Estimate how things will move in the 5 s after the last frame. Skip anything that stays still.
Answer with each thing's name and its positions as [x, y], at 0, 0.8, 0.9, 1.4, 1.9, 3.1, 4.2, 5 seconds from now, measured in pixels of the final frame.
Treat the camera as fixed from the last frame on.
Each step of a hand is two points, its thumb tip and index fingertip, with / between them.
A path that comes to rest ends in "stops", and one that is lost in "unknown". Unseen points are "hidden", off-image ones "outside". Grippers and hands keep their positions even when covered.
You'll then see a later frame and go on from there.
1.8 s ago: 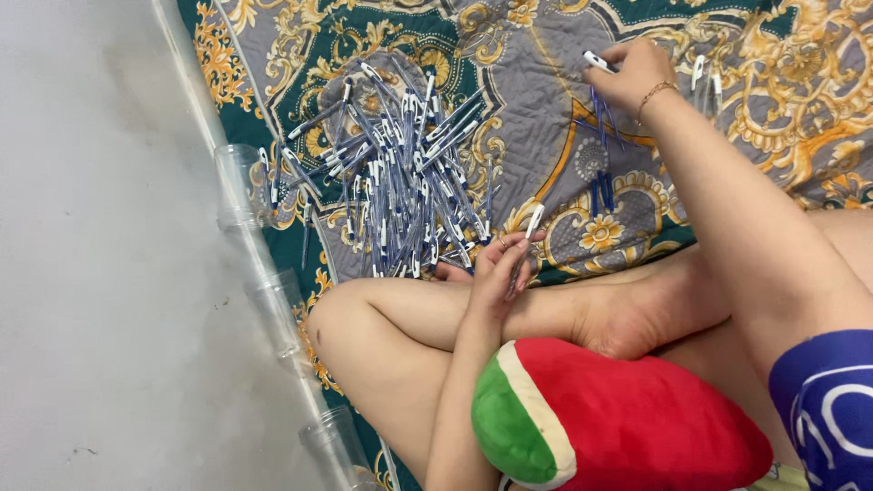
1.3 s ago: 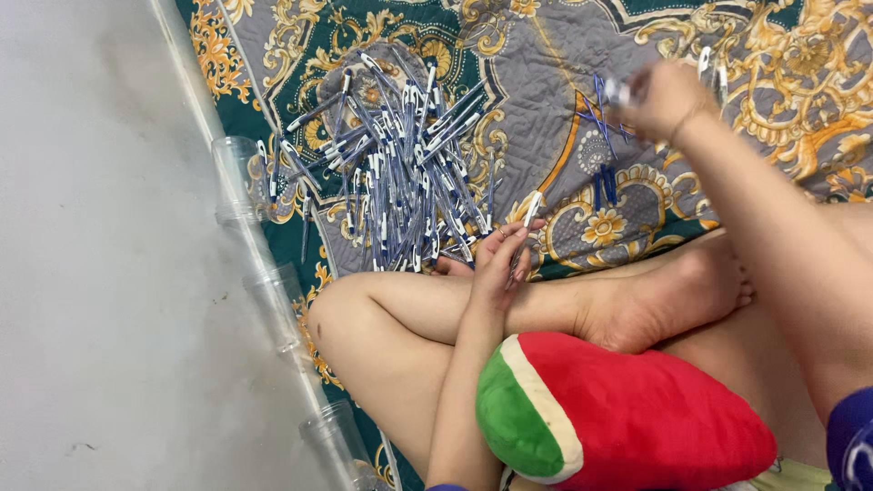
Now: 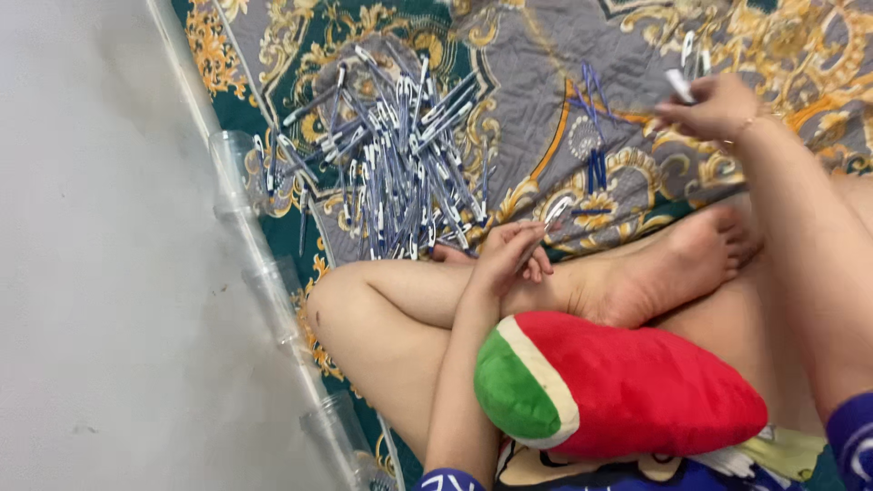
blue pen with white clip: [682, 90] [646, 126] [604, 184] [731, 49] [691, 107] [557, 220] [616, 193] [599, 162]
clear pen barrel with white clip: [544, 229] [547, 228] [562, 231] [696, 99] [712, 70] stops
clear pen with white clip: hidden hidden hidden hidden hidden [496, 224] [506, 223] [520, 214]
left hand: [544, 229]/[556, 230] [550, 227]/[556, 220] [564, 238]/[567, 212] [493, 212]/[494, 212] [448, 208]/[441, 205] [484, 210]/[503, 207] [499, 215]/[516, 213] [514, 211]/[528, 214]
right hand: [656, 114]/[662, 114] [618, 137]/[627, 148] [576, 200]/[607, 206] [704, 69]/[708, 66] [680, 68]/[628, 115] [539, 221]/[540, 214] [571, 180]/[576, 195] [619, 114]/[570, 171]

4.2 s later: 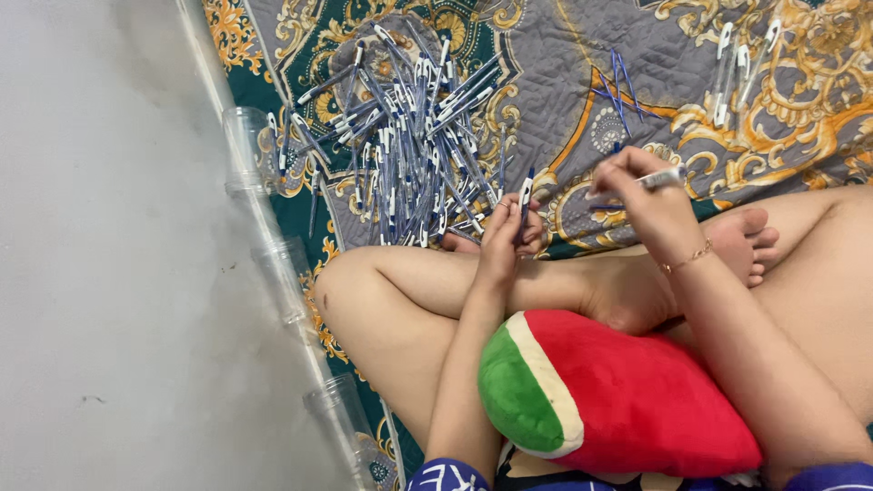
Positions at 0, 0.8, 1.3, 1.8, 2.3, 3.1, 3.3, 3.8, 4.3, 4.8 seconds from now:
blue pen with white clip: [641, 185] [625, 152] [594, 203] [567, 216] [604, 164] [621, 153] [605, 158] [582, 181] [609, 158] [594, 179]
clear pen with white clip: [522, 211] [537, 203] [534, 202] [527, 193] [544, 206] [543, 207] [560, 215] [549, 235] stops
dark blue pen plunger: hidden hidden hidden hidden [566, 161] [607, 175] hidden hidden hidden hidden
left hand: [515, 202]/[532, 201] [530, 200]/[545, 203] [530, 199]/[541, 204] [526, 196]/[536, 186] [538, 203]/[558, 200] [537, 202]/[558, 196] [558, 214]/[566, 206] [555, 220]/[562, 219] stops
right hand: [594, 169]/[598, 185] [651, 101]/[592, 160] [561, 197]/[558, 195] [539, 207]/[537, 200] [562, 163]/[563, 176] [606, 160]/[632, 166] [583, 157]/[594, 169] [556, 184]/[557, 205] [572, 161]/[571, 169] [563, 177]/[561, 190]

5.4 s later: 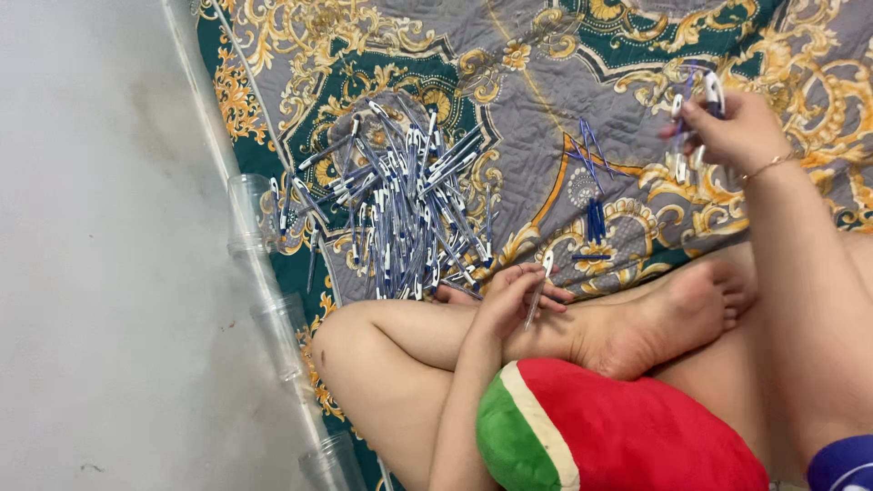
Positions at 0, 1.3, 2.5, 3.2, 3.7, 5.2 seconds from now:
blue pen with white clip: [715, 106] [672, 180] [651, 145] [567, 255] [773, 119] [559, 276]
clear pen with white clip: [539, 288] [538, 285] [538, 285] [520, 255] [732, 108] [720, 130]
thin blue ink refill: [685, 106] [653, 182] [625, 144] hidden hidden hidden
left hand: [544, 272]/[541, 274] [544, 272]/[543, 271] [544, 272]/[543, 270] [520, 251]/[516, 240] [429, 255]/[416, 256] [491, 249]/[497, 241]
right hand: [681, 105]/[680, 120] [649, 176]/[644, 187] [626, 159]/[633, 170] [549, 280]/[552, 275] [730, 131]/[737, 131] [538, 266]/[531, 257]

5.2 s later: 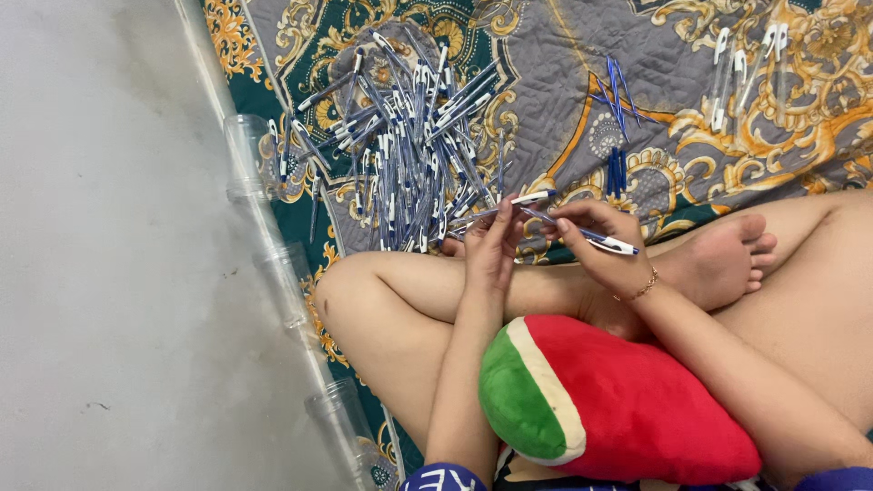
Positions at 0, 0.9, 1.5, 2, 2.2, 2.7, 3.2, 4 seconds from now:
blue pen with white clip: [580, 232] [571, 238] [617, 213] [615, 216] [626, 207] [608, 215] [628, 189] [576, 225]
clear pen with white clip: [499, 210] [513, 214] [505, 211] [512, 215] [543, 223] [534, 244] [522, 238] [521, 227]
left hand: [508, 202]/[514, 195] [528, 208]/[524, 196] [517, 206]/[521, 194] [527, 211]/[532, 199] [532, 260]/[547, 213] [541, 211]/[565, 225] [527, 213]/[541, 217] [523, 209]/[534, 211]
right hand: [558, 221]/[551, 211] [547, 222]/[551, 222] [594, 178]/[592, 190] [574, 184]/[586, 208] [590, 176]/[602, 202] [567, 199]/[583, 215] [643, 151]/[588, 199] [551, 219]/[551, 215]

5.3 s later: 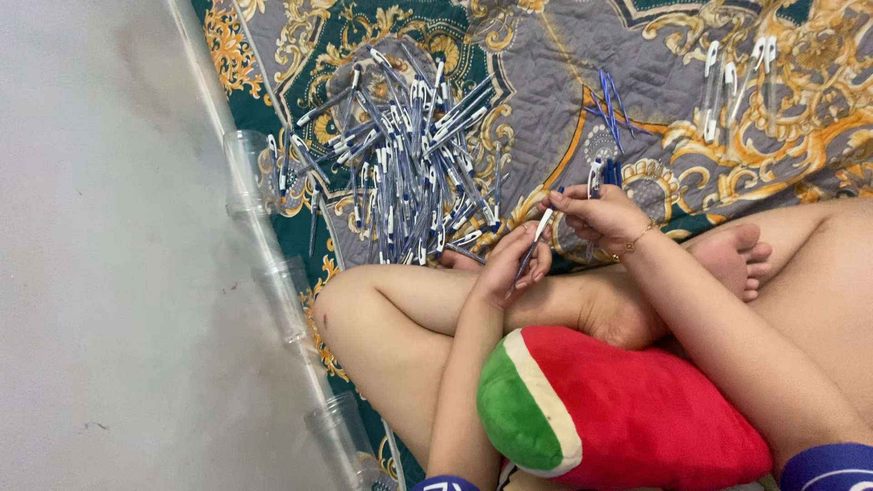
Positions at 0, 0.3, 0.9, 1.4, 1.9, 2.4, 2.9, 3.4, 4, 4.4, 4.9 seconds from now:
blue pen with white clip: [595, 184] [614, 202] [589, 206] [578, 226] [624, 191] [593, 165] [562, 150] [558, 185] [554, 199] [628, 123] [642, 79]
clear pen with white clip: [532, 248] [518, 253] [515, 247] [522, 249] [522, 252] [531, 256] [512, 250] [512, 250] [520, 254] stops
dark blue pen plunger: hidden hidden hidden hidden [541, 194] [558, 159] [534, 170] [578, 171] [588, 188] stops
thin blue ink refill: hidden hidden hidden hidden hidden hidden [519, 191] [518, 192] [551, 178] [578, 167] [614, 117]
left hand: [535, 227]/[550, 230] [523, 226]/[536, 228] [518, 221]/[529, 225] [518, 221]/[532, 228] [520, 219]/[540, 229] [535, 226]/[555, 233] [508, 220]/[528, 224] [506, 220]/[524, 222] [521, 222]/[539, 226] [527, 224]/[547, 230] [529, 226]/[547, 239]
right hand: [541, 189]/[553, 200] [612, 158]/[567, 183] [562, 209]/[553, 209] [544, 223]/[539, 215] [606, 178]/[589, 193] [574, 171]/[565, 183] [555, 171]/[552, 146] [572, 196]/[567, 186] [532, 205]/[538, 214] [596, 120]/[591, 134] [619, 86]/[634, 97]

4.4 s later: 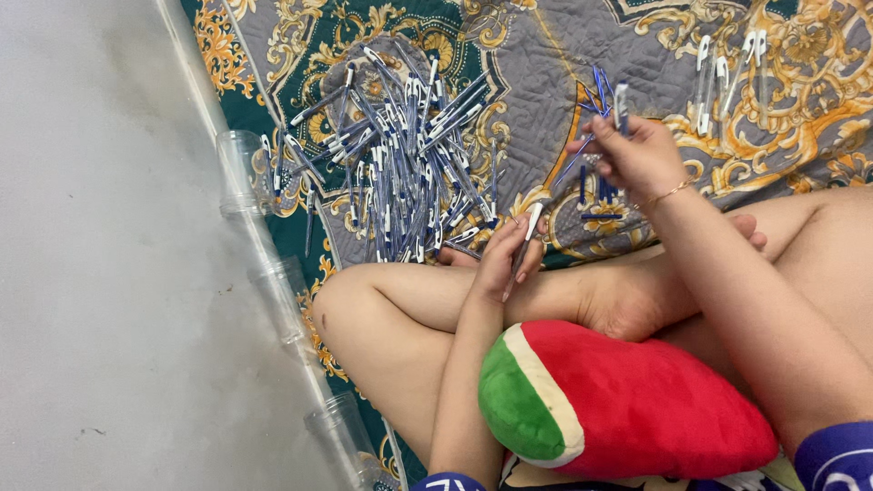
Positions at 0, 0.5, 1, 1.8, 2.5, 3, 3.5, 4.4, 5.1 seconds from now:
blue pen with white clip: [622, 116] [634, 74] [634, 98] [557, 197] [667, 125] [542, 235] [707, 136] [772, 97] [589, 174]
clear pen with white clip: [522, 250] [523, 248] [528, 246] [551, 245] [527, 248] [511, 215] [694, 121] [806, 38] [806, 38]
thin blue ink refill: [573, 161] [607, 112] [607, 111] [599, 110] stops
left hand: [524, 220]/[543, 225] [526, 222]/[544, 234] [530, 218]/[550, 231] [554, 227]/[566, 231] [532, 217]/[541, 223] [496, 211]/[497, 206] [491, 217]/[477, 194] [397, 218]/[392, 217] [525, 231]/[522, 211]
right hand: [590, 114]/[586, 128] [612, 81]/[627, 92] [627, 115]/[629, 106] [549, 212]/[570, 227] [653, 144]/[677, 160] [541, 254]/[538, 240] [695, 158]/[714, 164] [747, 99]/[715, 136] [564, 182]/[558, 180]

